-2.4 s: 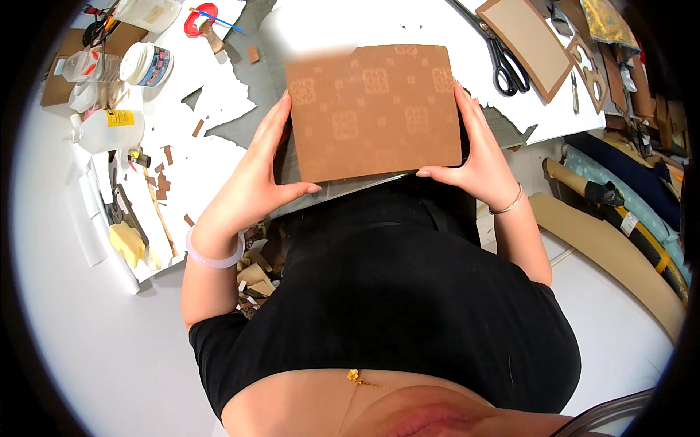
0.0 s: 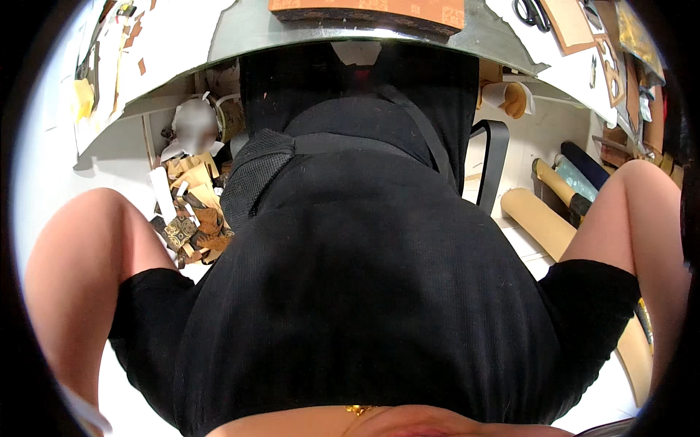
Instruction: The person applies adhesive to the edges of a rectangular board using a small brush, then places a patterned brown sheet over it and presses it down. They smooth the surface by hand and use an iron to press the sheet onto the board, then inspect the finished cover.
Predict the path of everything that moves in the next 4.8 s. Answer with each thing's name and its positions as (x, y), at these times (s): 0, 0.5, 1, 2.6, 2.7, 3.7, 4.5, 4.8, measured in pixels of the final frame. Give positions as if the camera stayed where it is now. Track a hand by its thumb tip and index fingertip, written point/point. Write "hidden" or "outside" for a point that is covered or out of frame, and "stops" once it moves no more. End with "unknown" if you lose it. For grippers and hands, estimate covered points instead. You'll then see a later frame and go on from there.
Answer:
brown patterned sheet on box: (366, 7) (366, 7) (366, 7) outside outside outside outside outside

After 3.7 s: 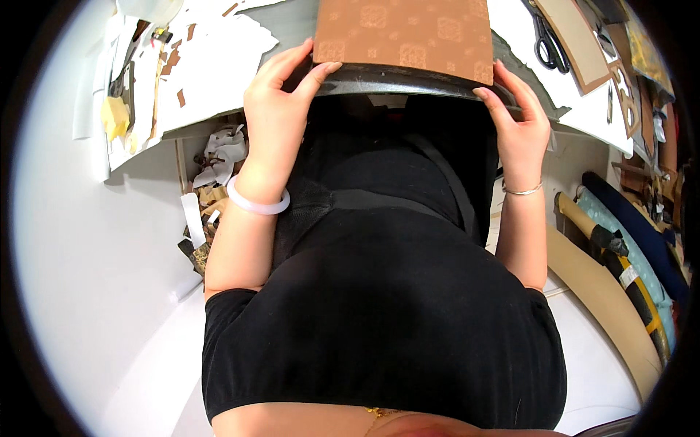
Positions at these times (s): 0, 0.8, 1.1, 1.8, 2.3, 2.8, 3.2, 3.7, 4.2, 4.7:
brown patterned sheet on box: (404, 28) (406, 19) (406, 19) (402, 17) (398, 6) (398, 11) (397, 10) (396, 10) (396, 11) (396, 3)
left hand: (327, 68)/(311, 46) (289, 29)/outside (359, 16)/outside (367, 37)/outside (354, 15)/outside (352, 13)/outside (355, 14)/outside (353, 13)/outside (357, 12)/outside (339, 13)/outside
right hand: (482, 90)/(495, 69) (531, 45)/(530, 29) (479, 9)/outside (435, 28)/outside (435, 20)/outside (432, 22)/outside (430, 16)/outside (428, 14)/outside (429, 13)/outside (454, 5)/outside

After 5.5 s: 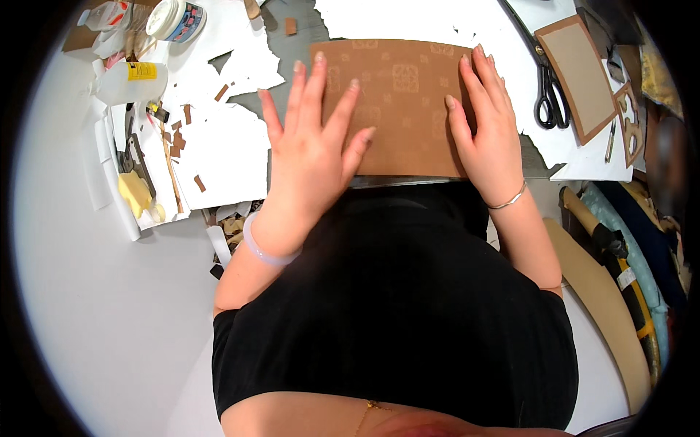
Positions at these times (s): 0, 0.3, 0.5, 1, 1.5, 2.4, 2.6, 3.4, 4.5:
left hand: (366, 135)/(364, 95) (352, 133)/(351, 118) (271, 142)/(283, 157) (233, 167)/(251, 171) (330, 171)/(311, 135) (333, 165)/(319, 139) (334, 165)/(318, 143) (301, 171)/(292, 148) (326, 93)/(316, 63)
right hand: (453, 100)/(462, 61) (453, 99)/(464, 62) (468, 97)/(484, 58) (516, 136)/(529, 104) (456, 175)/(488, 139) (466, 166)/(487, 139) (469, 164)/(489, 139) (517, 171)/(521, 155) (495, 82)/(495, 64)

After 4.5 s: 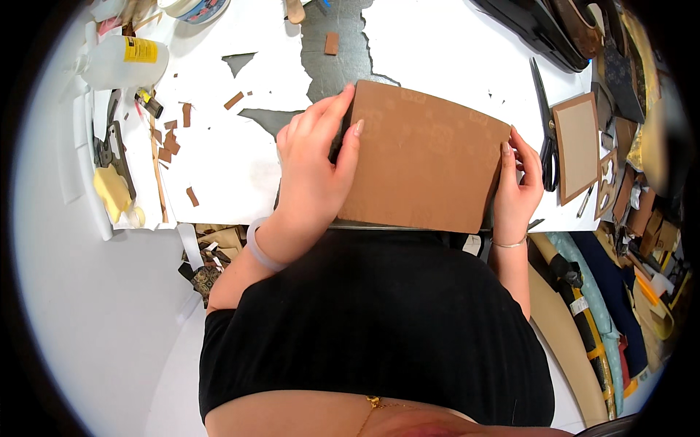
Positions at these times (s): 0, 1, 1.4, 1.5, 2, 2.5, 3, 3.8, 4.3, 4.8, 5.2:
left hand: (355, 130)/(351, 94) (430, 167)/(457, 128) (424, 168)/(456, 130) (424, 170)/(454, 132) (428, 171)/(455, 134) (427, 171)/(457, 134) (424, 170)/(456, 133) (428, 172)/(456, 133) (427, 173)/(455, 135) (431, 173)/(456, 135) (437, 172)/(451, 138)
right hand: (507, 147)/(511, 130) (497, 149)/(503, 131) (472, 151)/(481, 116) (467, 150)/(470, 112) (482, 143)/(464, 107) (480, 138)/(467, 107) (477, 133)/(468, 115) (472, 134)/(471, 115) (470, 132)/(470, 115) (472, 126)/(479, 113) (462, 133)/(475, 106)

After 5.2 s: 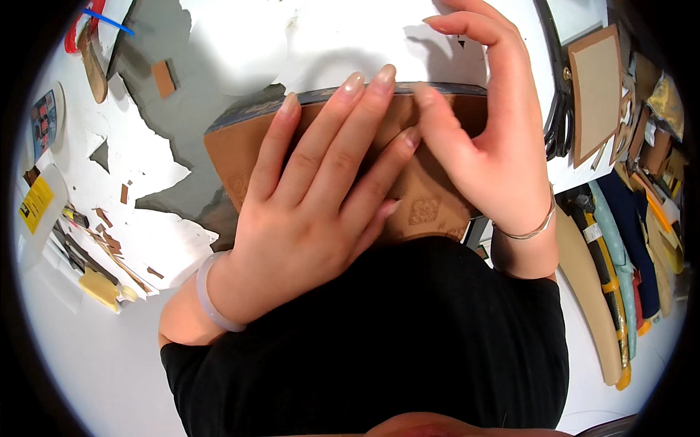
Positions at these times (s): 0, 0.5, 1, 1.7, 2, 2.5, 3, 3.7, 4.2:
left hand: (383, 195)/(398, 136) (384, 194)/(400, 137) (384, 190)/(390, 142) (388, 189)/(394, 138) (389, 190)/(395, 139) (380, 197)/(391, 139) (369, 190)/(401, 126) (359, 171)/(387, 109) (145, 262)/(145, 248)
right hand: (419, 115)/(433, 73) (422, 112)/(435, 66) (423, 110)/(438, 59) (428, 103)/(444, 46) (430, 101)/(446, 41) (431, 87)/(447, 23) (435, 62)/(458, 9) (541, 156)/(557, 116) (595, 188)/(596, 176)

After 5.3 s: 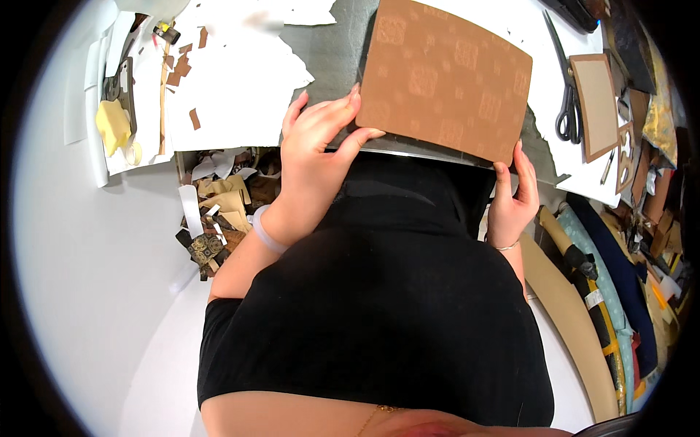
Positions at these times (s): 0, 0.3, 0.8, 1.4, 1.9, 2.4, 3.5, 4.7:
left hand: (366, 131)/(359, 98) (357, 113)/(349, 81) (373, 91)/(369, 48) (382, 110)/(374, 56) (352, 103)/(343, 57) (367, 106)/(346, 46) (263, 146)/(312, 123) (103, 123)/(104, 118)
right hand: (496, 163)/(514, 146) (531, 157)/(535, 142) (510, 111)/(536, 85) (514, 110)/(537, 87) (516, 112)/(539, 91) (515, 110)/(540, 88) (518, 102)/(542, 86) (509, 102)/(534, 85)

